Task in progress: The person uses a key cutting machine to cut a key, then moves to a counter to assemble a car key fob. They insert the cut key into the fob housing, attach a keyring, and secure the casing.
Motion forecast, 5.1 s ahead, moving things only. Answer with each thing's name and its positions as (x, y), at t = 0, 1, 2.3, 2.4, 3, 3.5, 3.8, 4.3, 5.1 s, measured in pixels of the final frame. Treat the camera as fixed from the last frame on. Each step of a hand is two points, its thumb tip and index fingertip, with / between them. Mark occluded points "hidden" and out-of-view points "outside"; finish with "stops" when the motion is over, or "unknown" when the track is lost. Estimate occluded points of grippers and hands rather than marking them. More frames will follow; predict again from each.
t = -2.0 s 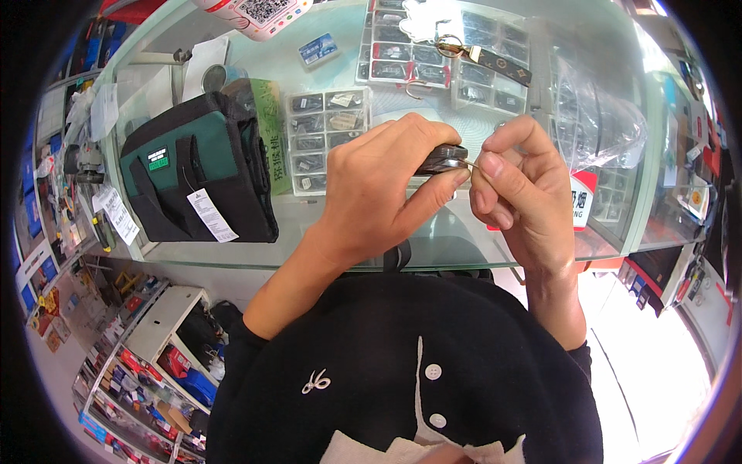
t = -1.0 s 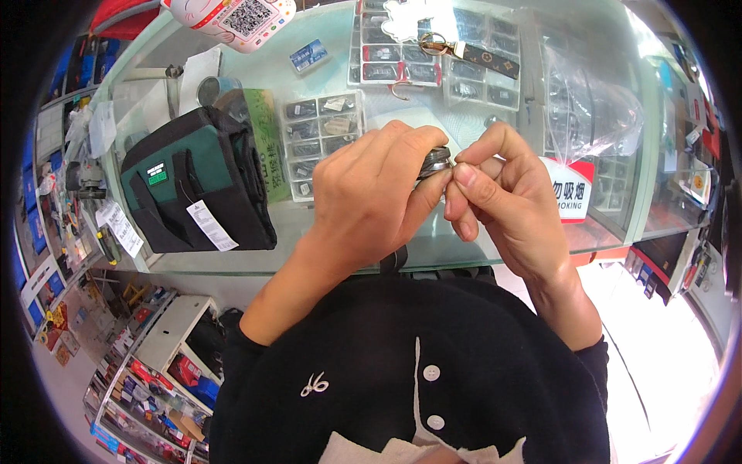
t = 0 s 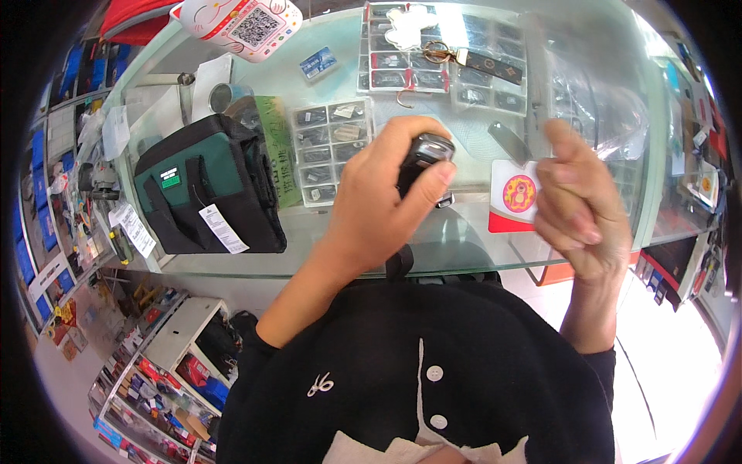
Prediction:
black car key fob: (424, 162) (375, 160) (455, 159) (453, 157) (459, 163) (465, 149) stops
glossy dark fob cover shell: (509, 142) (509, 142) (489, 155) (484, 159) (484, 163) (487, 152) (482, 160) (484, 160) (474, 153)
left hand: (445, 163)/(443, 136) (364, 145)/(382, 119) (378, 109)/(485, 120) (379, 107)/(485, 120) (436, 121)/(492, 125) (477, 179)/(470, 101) (475, 178)/(473, 110) (477, 180)/(473, 110) (469, 174)/(475, 109)
right hand: (563, 158)/(563, 156) (495, 166)/(499, 149) (505, 154)/(515, 100) (501, 154)/(511, 99) (498, 152)/(499, 107) (486, 176)/(504, 140) (494, 165)/(517, 135) (495, 163)/(516, 141) (481, 162)/(499, 133)

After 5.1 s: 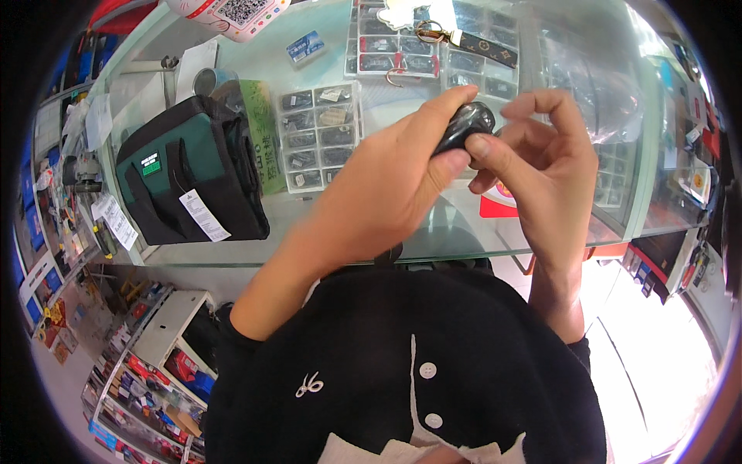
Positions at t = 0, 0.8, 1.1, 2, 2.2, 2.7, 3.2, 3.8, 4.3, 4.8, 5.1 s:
black car key fob: (464, 128) (468, 125) (485, 121) (496, 134) (499, 143) (485, 142) (494, 144) (505, 143) (509, 149) (502, 147) (511, 175)
glossy dark fob cover shell: (471, 130) (482, 126) (496, 122) (508, 134) (511, 143) (499, 142) (506, 144) (514, 144) (517, 152) (507, 149) (511, 178)
left hand: (465, 150)/(472, 85) (455, 113)/(482, 86) (485, 139)/(498, 83) (504, 163)/(502, 94) (514, 176)/(504, 95) (494, 152)/(494, 106) (496, 159)/(497, 104) (508, 178)/(506, 102) (509, 181)/(519, 113) (476, 168)/(493, 122) (498, 156)/(508, 118)
right hand: (478, 139)/(497, 111) (462, 188)/(493, 122) (464, 187)/(510, 125) (528, 178)/(516, 122) (527, 178)/(518, 121) (498, 186)/(511, 103) (492, 190)/(521, 110) (498, 193)/(519, 127) (505, 203)/(533, 142) (488, 193)/(523, 148) (494, 208)/(549, 173)

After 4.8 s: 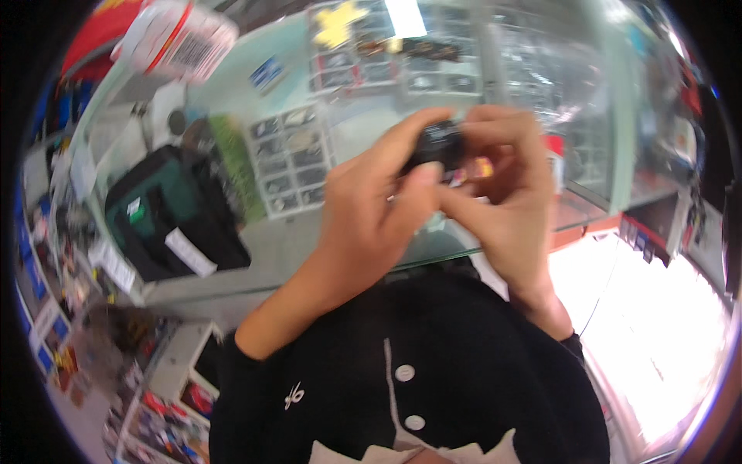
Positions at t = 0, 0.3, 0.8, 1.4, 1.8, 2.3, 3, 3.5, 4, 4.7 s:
black car key fob: (438, 147) (453, 174) (502, 232) (432, 222) (445, 199) (441, 199) (432, 209) (429, 214) (434, 203) (448, 212)
glossy dark fob cover shell: (444, 148) (455, 177) (501, 235) (432, 226) (444, 203) (440, 203) (431, 213) (429, 214) (433, 205) (440, 214)
left hand: (412, 174)/(429, 124) (435, 157)/(447, 115) (450, 234)/(479, 185) (435, 264)/(427, 181) (444, 233)/(441, 166) (439, 230)/(441, 165) (444, 230)/(435, 179) (455, 232)/(455, 195) (441, 220)/(452, 158) (426, 223)/(458, 173)
right hand: (431, 195)/(459, 144) (439, 209)/(492, 165) (499, 268)/(540, 227) (445, 243)/(474, 188) (467, 218)/(476, 171) (471, 215)/(474, 172) (464, 223)/(470, 191) (469, 205)/(464, 176) (472, 217)/(478, 185) (467, 244)/(489, 218)

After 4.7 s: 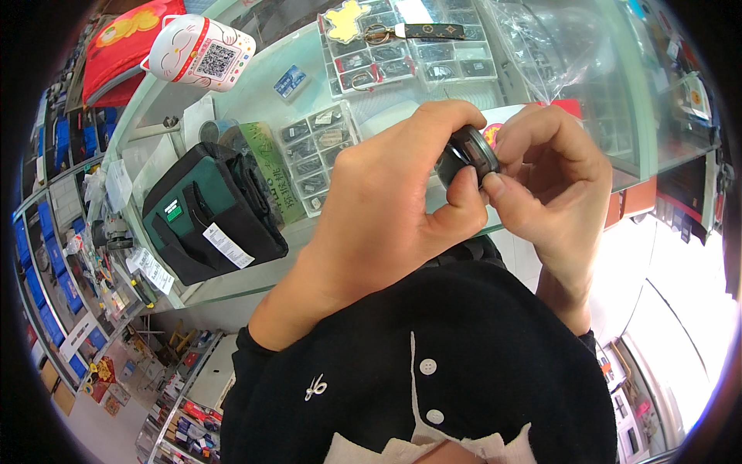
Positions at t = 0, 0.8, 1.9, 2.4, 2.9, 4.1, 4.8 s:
black car key fob: (466, 157) (471, 163) (476, 163) (504, 162) (482, 138) (430, 178) (432, 176)
glossy dark fob cover shell: (459, 160) (471, 167) (476, 167) (503, 165) (482, 141) (429, 180) (431, 178)
left hand: (448, 173)/(470, 120) (499, 210)/(479, 127) (483, 171)/(502, 130) (496, 169)/(525, 129) (480, 146)/(491, 102) (411, 182)/(425, 149) (417, 176)/(424, 147)
right hand: (490, 185)/(507, 156) (509, 167)/(509, 132) (503, 167)/(517, 127) (511, 161)/(528, 125) (521, 129)/(519, 111) (451, 172)/(455, 159) (458, 170)/(457, 145)

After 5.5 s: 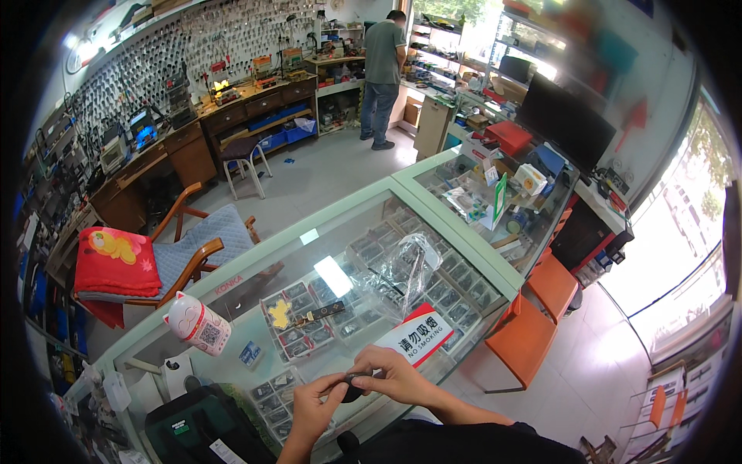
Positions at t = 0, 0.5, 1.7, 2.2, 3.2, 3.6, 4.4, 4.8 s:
black car key fob: (351, 386) (359, 375) (338, 387) (285, 387) (342, 385) (339, 387) (319, 386) (315, 383)
glossy dark fob cover shell: (351, 389) (360, 375) (338, 389) (286, 388) (342, 387) (338, 388) (319, 387) (315, 384)
gold horseshoe key ring: (298, 348) (298, 348) (298, 348) (298, 348) (363, 374) (353, 373) (333, 376) (328, 371)
left hand: (342, 386)/(343, 375) (349, 386)/(345, 367) (340, 385)/(339, 380) (261, 381)/(289, 377) (364, 387)/(349, 371) (351, 382)/(351, 373) (332, 384)/(327, 375) (332, 382)/(315, 368)
right hand: (355, 382)/(354, 374) (369, 364)/(367, 359) (351, 374)/(342, 365) (303, 352)/(299, 343) (366, 372)/(368, 366) (359, 375)/(357, 367) (355, 347)/(356, 337) (343, 352)/(343, 352)

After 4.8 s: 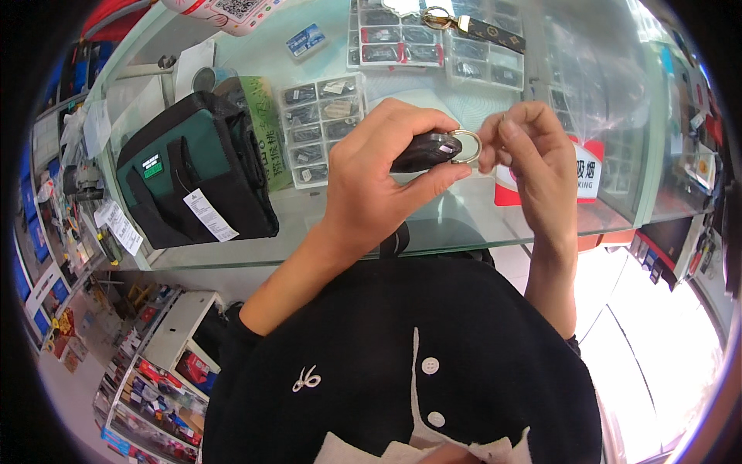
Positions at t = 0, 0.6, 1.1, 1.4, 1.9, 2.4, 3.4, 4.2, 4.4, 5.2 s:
black car key fob: (425, 152) (457, 180) (473, 169) (462, 187) (454, 202) (454, 198) (465, 197) (420, 167) (383, 149) (432, 126)
gold horseshoe key ring: (466, 146) (496, 175) (503, 172) (493, 174) (488, 168) (476, 146) (480, 145) (425, 118) (380, 100) (439, 77)
leather strap keychain with bear charm: (464, 23) (464, 23) (464, 23) (464, 23) (464, 23) (464, 23) (464, 23) (464, 23) (445, 19) (504, 69)
left hand: (458, 169)/(448, 128) (458, 165)/(472, 135) (479, 205)/(480, 148) (494, 209)/(486, 163) (477, 164)/(483, 175) (475, 157)/(470, 146) (481, 139)/(472, 144) (410, 107)/(431, 120) (362, 94)/(386, 102) (423, 66)/(447, 83)
right hand: (502, 123)/(498, 122) (493, 187)/(495, 169) (501, 180)/(505, 158) (503, 176)/(497, 157) (503, 170)/(492, 150) (535, 185)/(524, 150) (480, 188)/(512, 182) (500, 99)/(507, 93) (442, 28)/(452, 23) (501, 74)/(513, 75)

